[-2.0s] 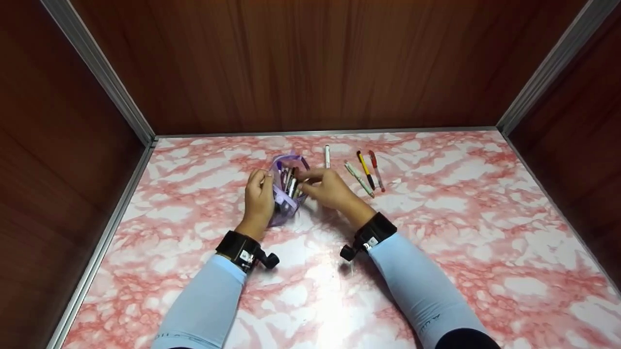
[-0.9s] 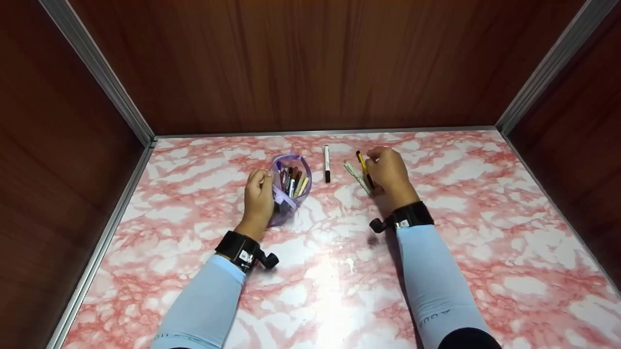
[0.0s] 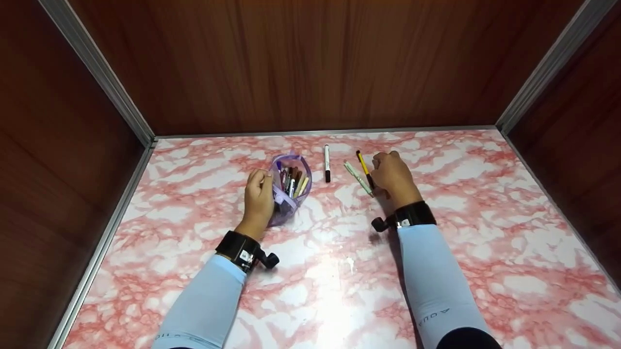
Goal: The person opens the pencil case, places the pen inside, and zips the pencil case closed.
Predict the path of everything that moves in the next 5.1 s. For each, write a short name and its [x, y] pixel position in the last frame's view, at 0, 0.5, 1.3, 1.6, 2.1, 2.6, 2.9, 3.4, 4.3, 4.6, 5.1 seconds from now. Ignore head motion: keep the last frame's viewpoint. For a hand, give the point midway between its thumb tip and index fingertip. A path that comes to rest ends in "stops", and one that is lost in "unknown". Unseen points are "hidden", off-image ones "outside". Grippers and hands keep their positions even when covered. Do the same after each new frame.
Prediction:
red pen: hidden hidden [345, 157] [317, 165] [290, 180] stops
right hand: [381, 168] [382, 157] [361, 137] [337, 148] [301, 174] [324, 168] [355, 158] [369, 159] [376, 163] [379, 158] [374, 139]

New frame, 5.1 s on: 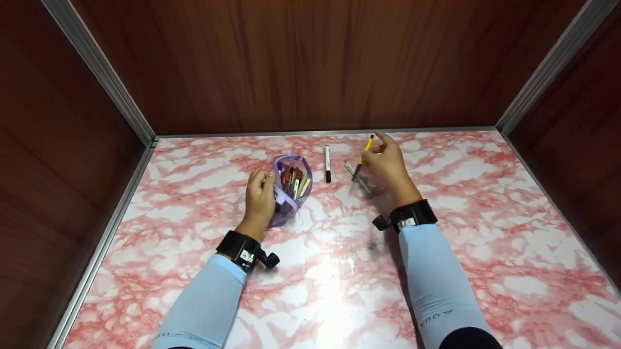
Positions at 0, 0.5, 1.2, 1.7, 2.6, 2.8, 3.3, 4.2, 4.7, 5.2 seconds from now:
yellow and black pen: [363, 157] [320, 165] [292, 184] stops
pale green pen: [358, 178] [358, 178] [358, 178] [361, 174] [365, 169] [366, 167] [368, 168] [312, 169] [290, 179] [290, 180]
right hand: [375, 140] [336, 150] [306, 178] [340, 165] [371, 165] [373, 163] [373, 150] [329, 154] [301, 178] [319, 174]

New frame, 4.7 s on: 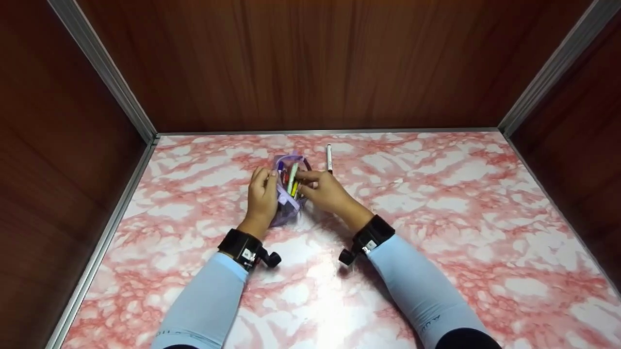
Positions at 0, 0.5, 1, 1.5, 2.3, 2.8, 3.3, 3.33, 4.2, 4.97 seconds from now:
white marker with black cap: [329, 161] [329, 161] [329, 158] [341, 163] [355, 167] [342, 172] [308, 170] [307, 171] [305, 182] [317, 172]
right hand: [303, 177] [321, 174] [331, 176] [349, 174] [361, 164] [349, 152] [325, 158] [323, 159] [320, 177] [328, 167]

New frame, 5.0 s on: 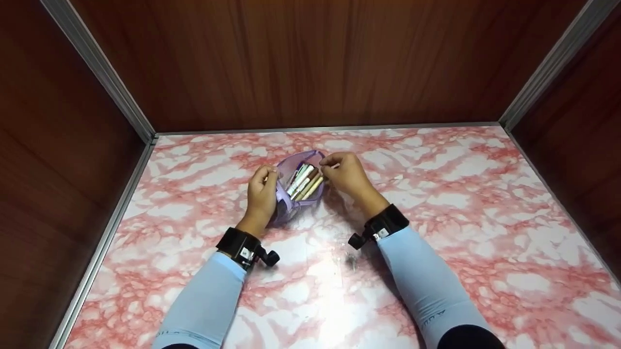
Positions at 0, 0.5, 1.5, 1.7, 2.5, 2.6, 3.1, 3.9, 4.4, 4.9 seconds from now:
translucent purple pencil case: [298, 188] [315, 187] [321, 171] [320, 174] [313, 176] [312, 176] [320, 173] [329, 176] [329, 178] [333, 179]
left hand: [284, 170] [301, 176] [313, 188] [312, 187] [314, 189] [314, 189] [309, 189] [313, 193] [319, 197] [334, 208]
right hand: [327, 165] [340, 156] [352, 151] [340, 164] [322, 176] [321, 173] [330, 155] [358, 126] [353, 140] [345, 176]

